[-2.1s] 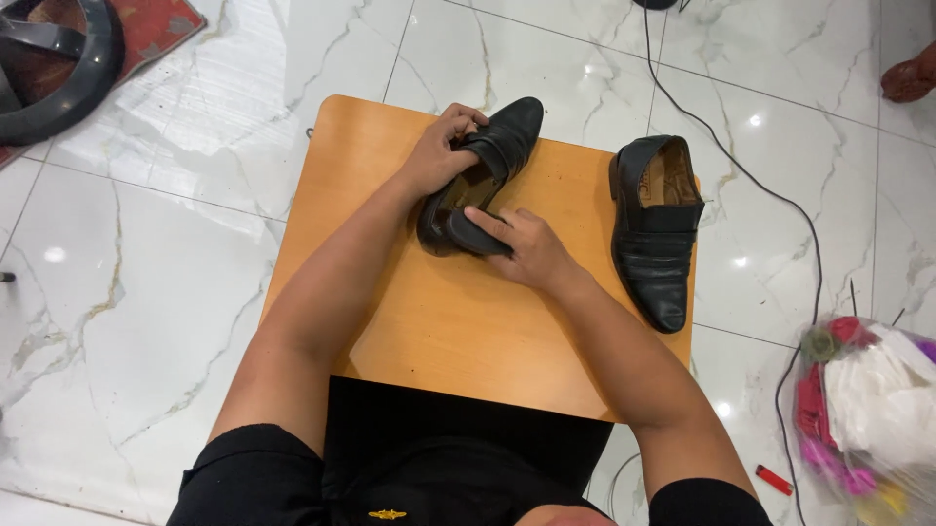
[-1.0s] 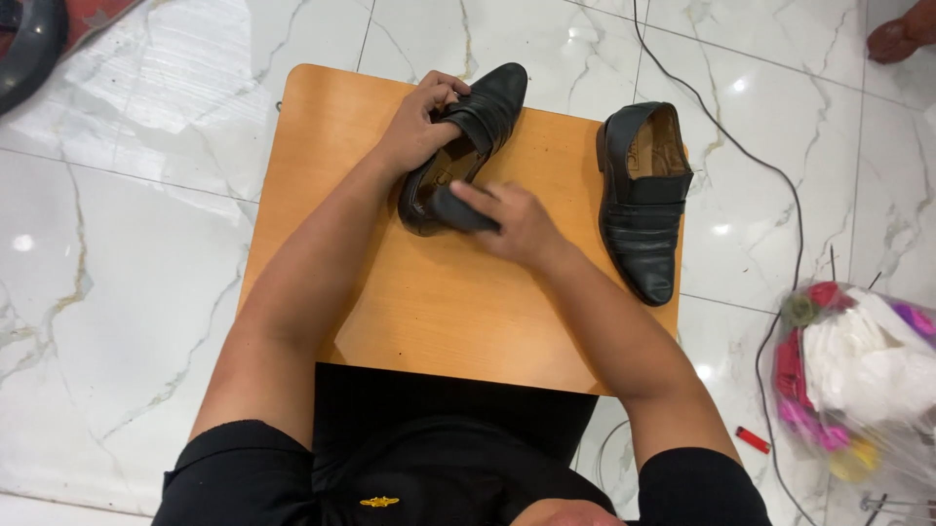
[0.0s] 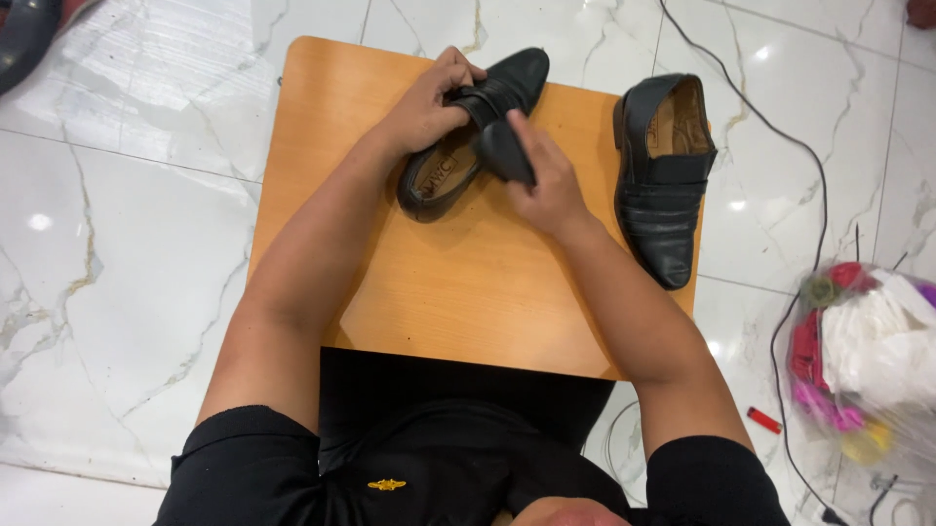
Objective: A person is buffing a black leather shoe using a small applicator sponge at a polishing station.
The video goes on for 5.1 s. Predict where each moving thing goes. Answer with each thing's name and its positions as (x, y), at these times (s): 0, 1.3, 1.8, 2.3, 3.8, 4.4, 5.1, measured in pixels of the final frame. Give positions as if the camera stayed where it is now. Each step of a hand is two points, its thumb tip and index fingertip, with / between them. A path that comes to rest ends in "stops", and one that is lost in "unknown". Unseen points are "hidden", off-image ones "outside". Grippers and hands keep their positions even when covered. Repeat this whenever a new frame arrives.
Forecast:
black shoe polishing brush: (505, 152) (536, 112) (516, 130) (505, 140) (519, 119) (534, 118) (536, 115)
left hand: (465, 110)/(456, 101) (465, 122)/(466, 116) (464, 119)/(466, 114) (465, 120)/(465, 116) (459, 113)/(470, 85) (466, 123)/(477, 94) (463, 123)/(476, 93)
right hand: (516, 174)/(514, 116) (546, 141)/(547, 82) (531, 158)/(527, 98) (522, 163)/(513, 107) (508, 149)/(540, 73) (533, 127)/(535, 84) (531, 121)/(543, 89)

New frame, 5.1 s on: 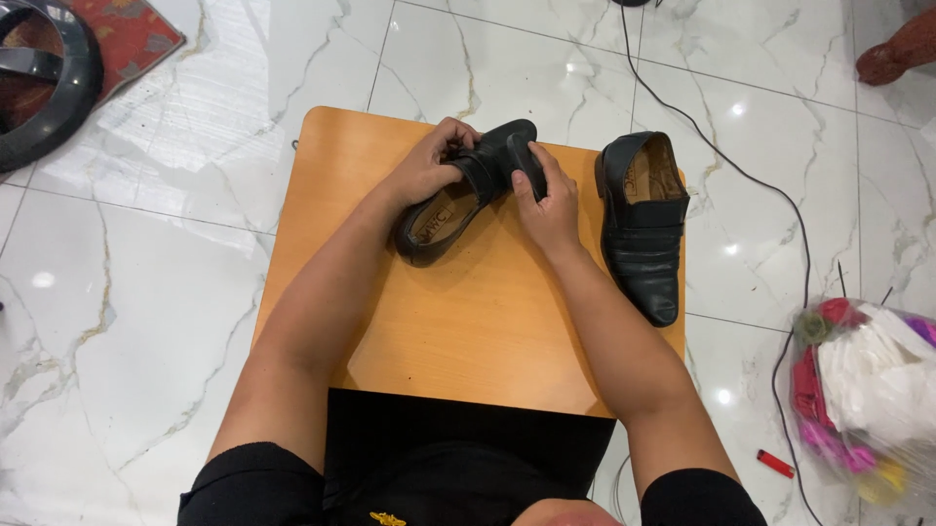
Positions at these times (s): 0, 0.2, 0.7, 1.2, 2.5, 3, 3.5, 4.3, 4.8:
black shoe polishing brush: (524, 165) (509, 175) (521, 163) (517, 172) (506, 179) (505, 176) (520, 160) (522, 160) (511, 173)
right hand: (520, 171)/(529, 143) (506, 184)/(514, 149) (519, 170)/(524, 146) (515, 181)/(520, 149) (508, 195)/(511, 157) (499, 194)/(511, 153) (519, 169)/(525, 138) (520, 169)/(526, 140) (515, 188)/(514, 151)

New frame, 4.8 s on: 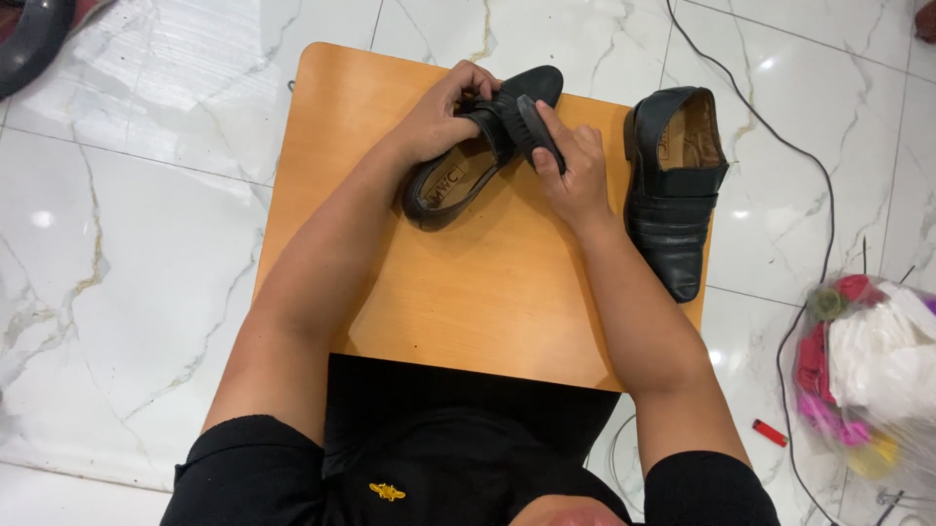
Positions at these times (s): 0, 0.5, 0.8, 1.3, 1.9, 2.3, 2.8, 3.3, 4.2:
right hand: (539, 151)/(540, 107) (517, 160)/(535, 112) (525, 147)/(542, 104) (523, 156)/(535, 113) (536, 135)/(555, 95) (532, 135)/(554, 95) (520, 154)/(535, 110) (516, 153)/(537, 104) (532, 140)/(548, 97)

